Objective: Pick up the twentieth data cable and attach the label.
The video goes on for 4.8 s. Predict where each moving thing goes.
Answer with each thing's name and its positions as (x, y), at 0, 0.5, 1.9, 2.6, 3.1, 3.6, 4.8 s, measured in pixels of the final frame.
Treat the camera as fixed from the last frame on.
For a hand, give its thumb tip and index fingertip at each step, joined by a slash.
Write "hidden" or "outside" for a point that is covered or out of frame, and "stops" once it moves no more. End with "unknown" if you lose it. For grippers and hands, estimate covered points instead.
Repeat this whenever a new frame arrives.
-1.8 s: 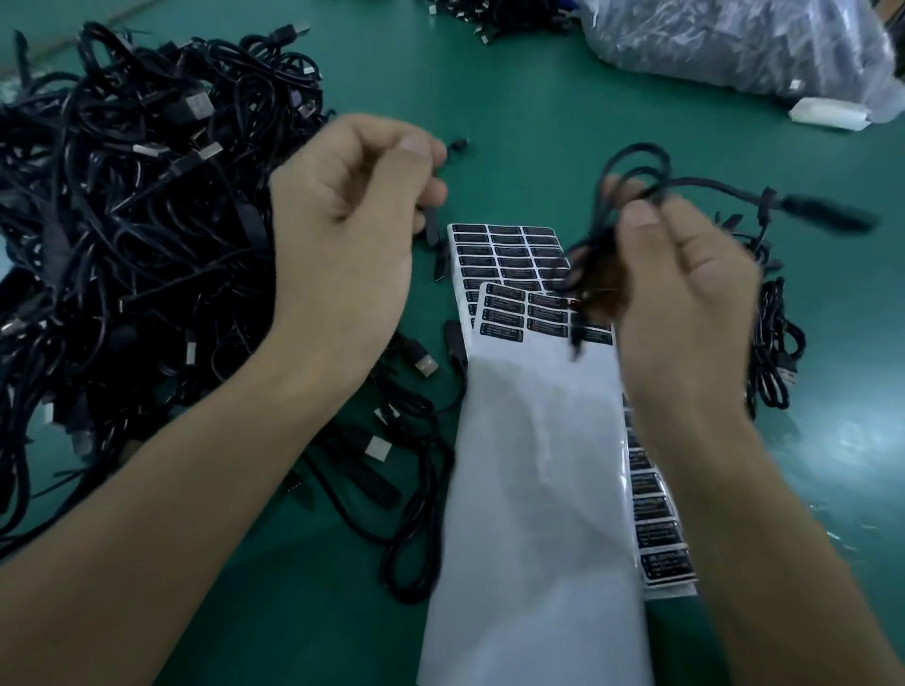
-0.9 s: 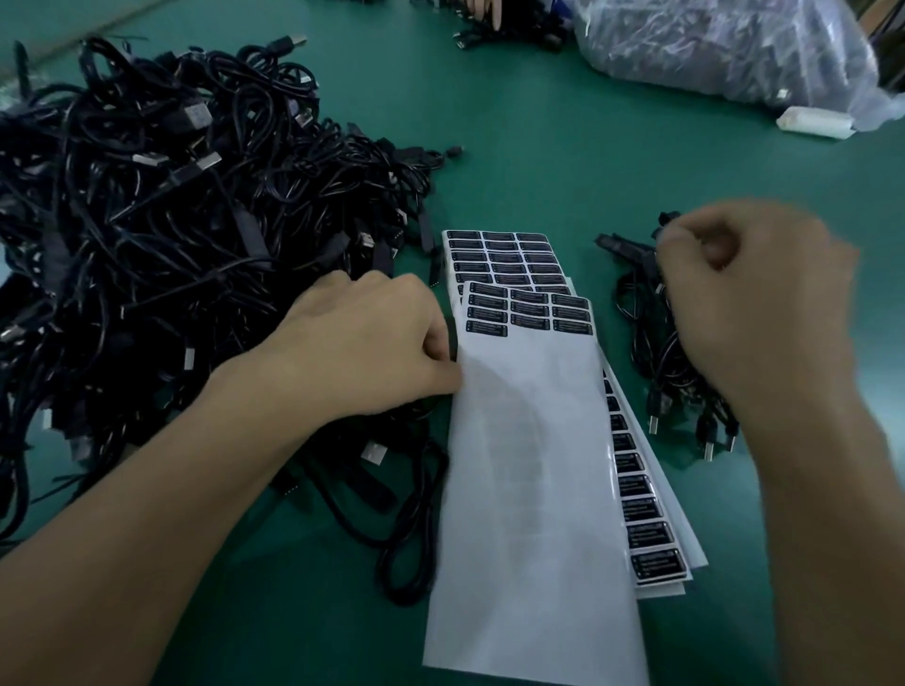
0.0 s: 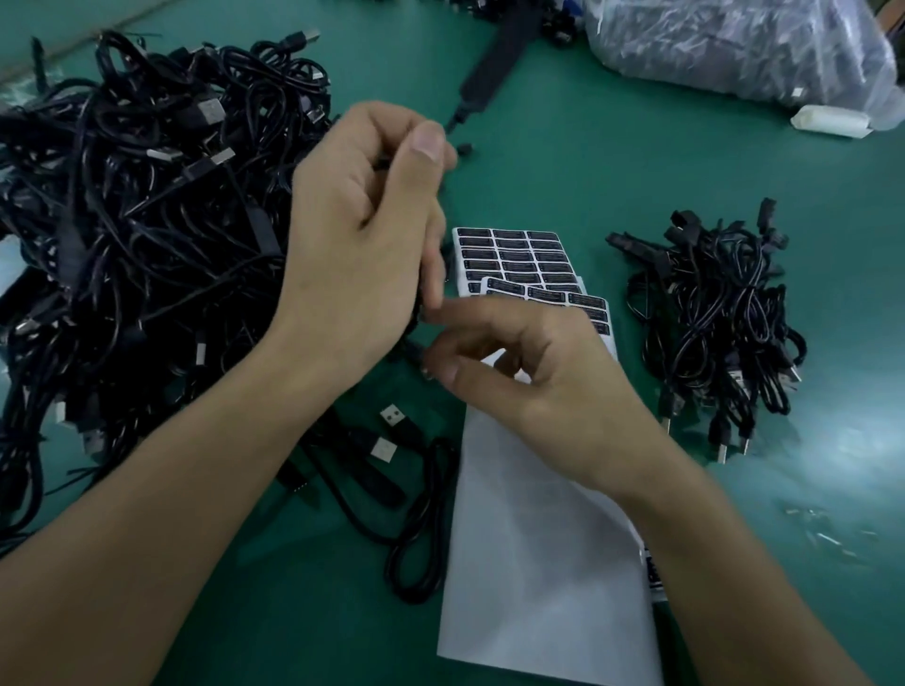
black coiled USB cable: (421, 318) (493, 280) (465, 258) (470, 306) (477, 302) (477, 302) (452, 281)
mostly empty white label sheet: (544, 495) (544, 495) (578, 475) (558, 477) (553, 481) (544, 481) (553, 500)
small black printed label: (505, 329) (505, 329) (505, 329) (485, 335) (495, 329) (497, 330) (505, 321)
left hand: (421, 134)/(442, 170) (517, 265)/(501, 280) (461, 259)/(478, 239) (508, 359)/(506, 325) (517, 355)/(513, 323) (511, 352)/(509, 320) (496, 314)/(481, 291)
right hand: (441, 364)/(415, 320) (570, 263)/(557, 277) (528, 338)/(585, 235) (523, 354)/(534, 311) (528, 349)/(533, 301) (526, 350)/(526, 302) (500, 338)/(519, 320)

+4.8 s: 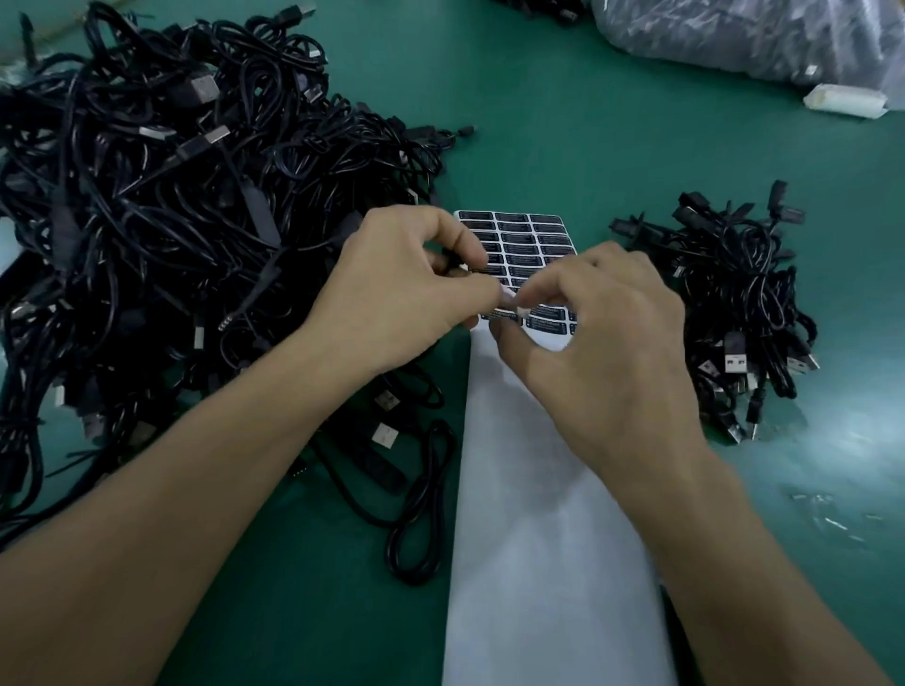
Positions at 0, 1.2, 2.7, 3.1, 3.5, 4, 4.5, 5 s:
black coiled USB cable: (452, 263) (530, 285) (469, 340) stops
small black printed label: (506, 303) (576, 227) (529, 274) stops
left hand: (497, 297)/(483, 274) (519, 293)/(518, 289) (502, 306)/(504, 324) (503, 304)/(504, 322) (503, 305)/(519, 317) (503, 311)/(514, 323) (513, 316)/(524, 318) (521, 312)/(526, 313)
right hand: (501, 322)/(521, 304) (537, 280)/(568, 239) (533, 281)/(531, 301) (534, 277)/(530, 299) (535, 277)/(530, 296) (531, 281)/(526, 302) stops

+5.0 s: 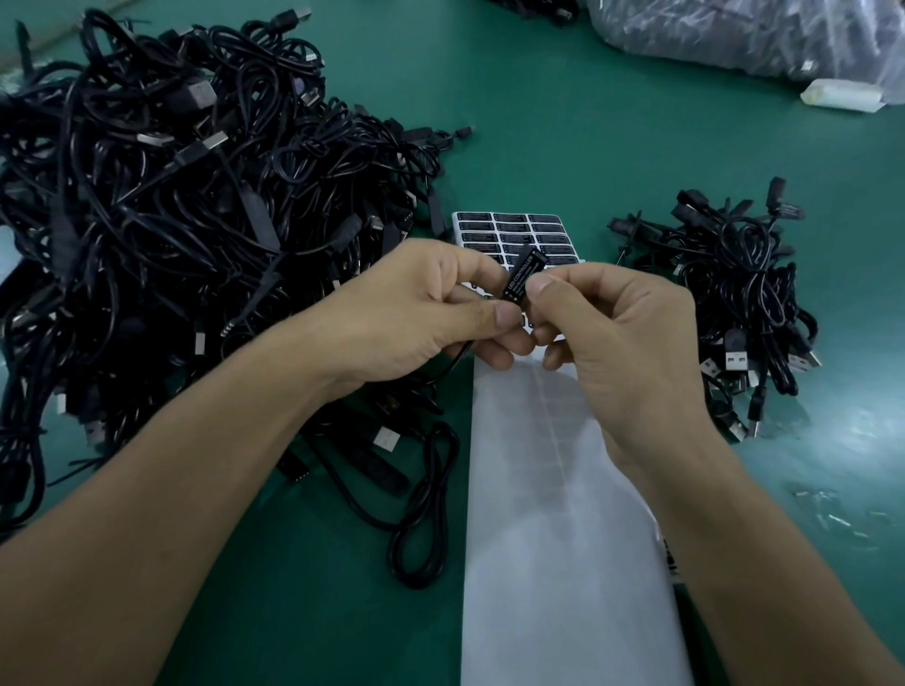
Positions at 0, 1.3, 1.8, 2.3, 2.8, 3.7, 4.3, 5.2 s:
small black printed label: (525, 273) (526, 274) (526, 272) (522, 273) (523, 274) (531, 277) (541, 265) (528, 274)
right hand: (532, 278)/(522, 300) (530, 275)/(522, 294) (533, 273)/(524, 294) (529, 270)/(521, 294) (525, 273)/(524, 295) (531, 277)/(529, 301) (547, 265)/(538, 296) (532, 274)/(525, 303)

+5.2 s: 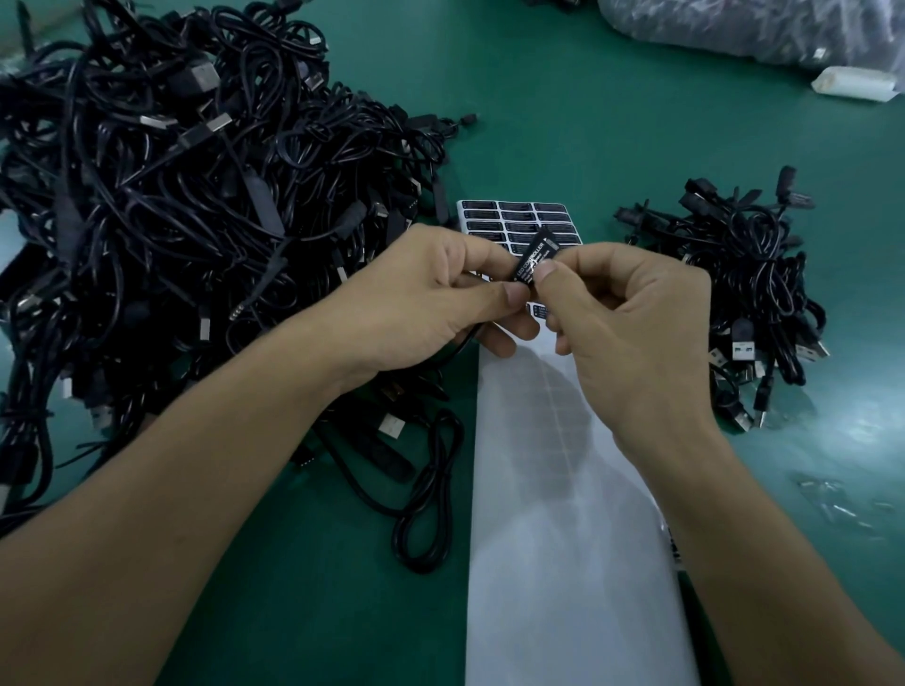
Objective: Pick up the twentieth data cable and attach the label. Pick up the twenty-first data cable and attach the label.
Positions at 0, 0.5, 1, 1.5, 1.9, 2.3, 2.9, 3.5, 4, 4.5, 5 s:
black coiled USB cable: (474, 332) (474, 332) (476, 329) (475, 328) (523, 283) (493, 247) (449, 303) hidden hidden (774, 298) (774, 298)
black coiled USB cable: (431, 481) (431, 481) (431, 481) (431, 481) (431, 481) (431, 481) (431, 481) (431, 481) (431, 481) (435, 485) (482, 366)
small black printed label: (536, 259) (534, 261) (534, 261) (541, 257) (535, 275) (523, 187) (454, 142) hidden hidden hidden hidden
left hand: (520, 295)/(538, 303) (520, 296)/(538, 307) (518, 300)/(543, 310) (516, 297)/(547, 309) (528, 296)/(534, 324) (522, 211)/(535, 238) (495, 151)/(494, 185) unknown
right hand: (539, 260)/(532, 288) (534, 261)/(532, 285) (533, 260)/(537, 280) (523, 253)/(562, 247) (548, 243)/(546, 256) (496, 272)/(487, 261) (414, 326)/(419, 339) unknown

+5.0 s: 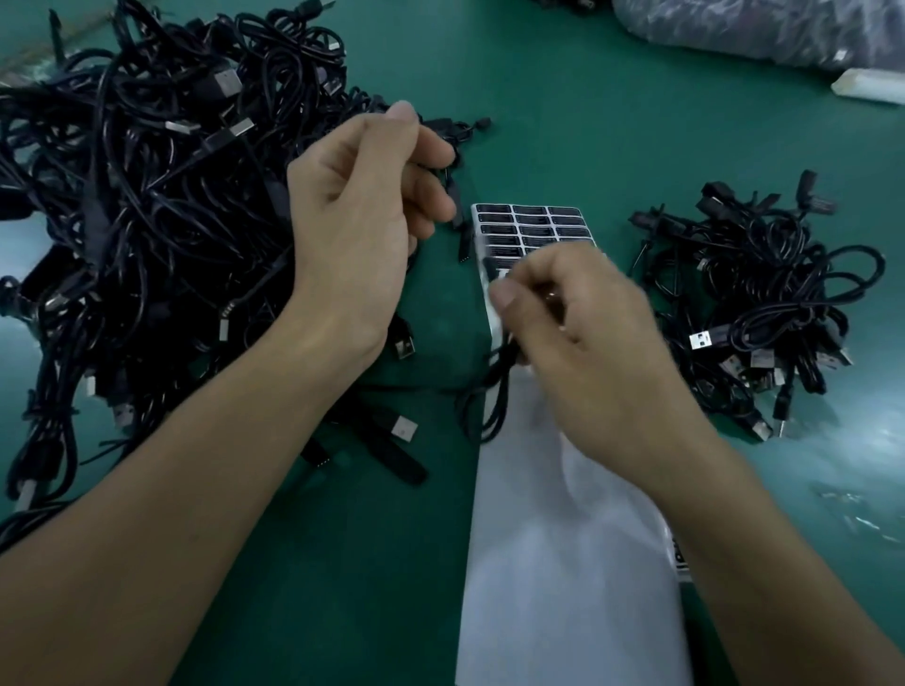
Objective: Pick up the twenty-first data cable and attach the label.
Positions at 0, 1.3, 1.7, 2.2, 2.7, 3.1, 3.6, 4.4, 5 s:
black coiled USB cable: (495, 371) (482, 354) (414, 335) (410, 363) (393, 397) (393, 403) (393, 403) (498, 288) (490, 284)
mostly empty white label sheet: (566, 481) (566, 481) (569, 477) (561, 478) (541, 478) (532, 479) (523, 470) (504, 471) (501, 473)
small black printed label: (611, 325) (611, 325) (611, 325) (611, 325) (611, 325) (611, 325) (611, 325) (549, 287) (549, 282)
left hand: (398, 117)/(448, 168) (438, 129)/(467, 189) (461, 155)/(493, 138) (511, 223)/(519, 208) (502, 246)/(499, 230) (508, 263)/(538, 269) (489, 265)/(527, 274) (542, 299)/(545, 286) (534, 288)/(535, 298)
right hand: (489, 282)/(500, 311) (491, 291)/(508, 327) (564, 313)/(599, 258) (524, 331)/(572, 281) (511, 334)/(553, 253) (521, 318)/(541, 240) (571, 281)/(594, 237) (561, 290)/(584, 260) (550, 286)/(578, 269)

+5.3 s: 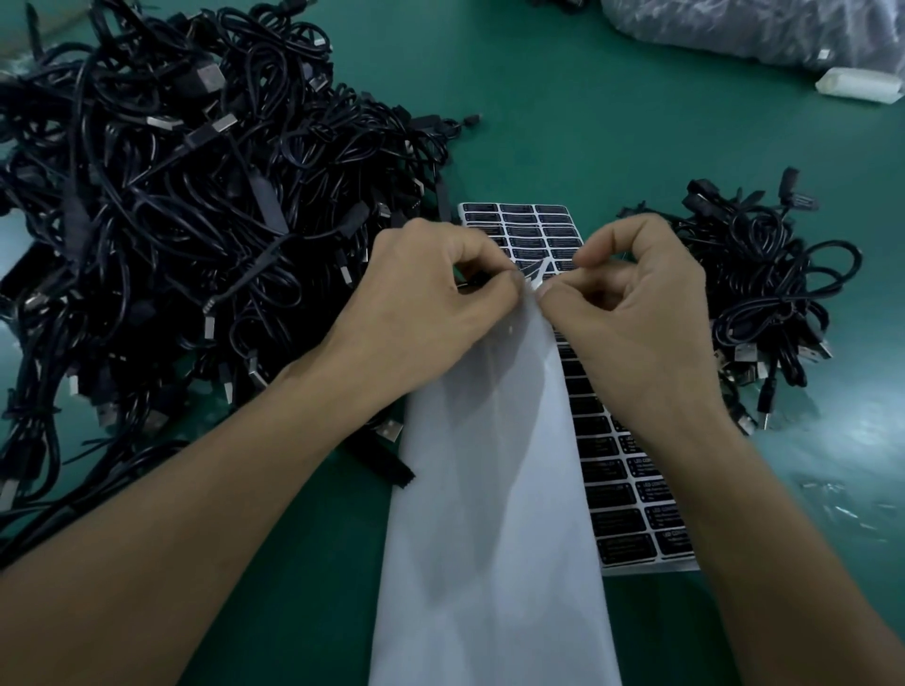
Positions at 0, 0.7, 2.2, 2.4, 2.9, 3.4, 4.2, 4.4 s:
black coiled USB cable: (474, 276) (467, 270) (456, 358) (457, 356) (460, 361) stops
small black printed label: (533, 276) (520, 296) (540, 255) (542, 254) (535, 255) stops
left hand: (508, 279)/(519, 299) (512, 264)/(524, 284) (545, 314)/(508, 298) (536, 311)/(512, 304) (520, 303)/(520, 299) stops
right hand: (541, 286)/(578, 264) (501, 305)/(531, 296) (539, 260)/(543, 262) (544, 258)/(546, 257) (536, 256)/(538, 258) stops

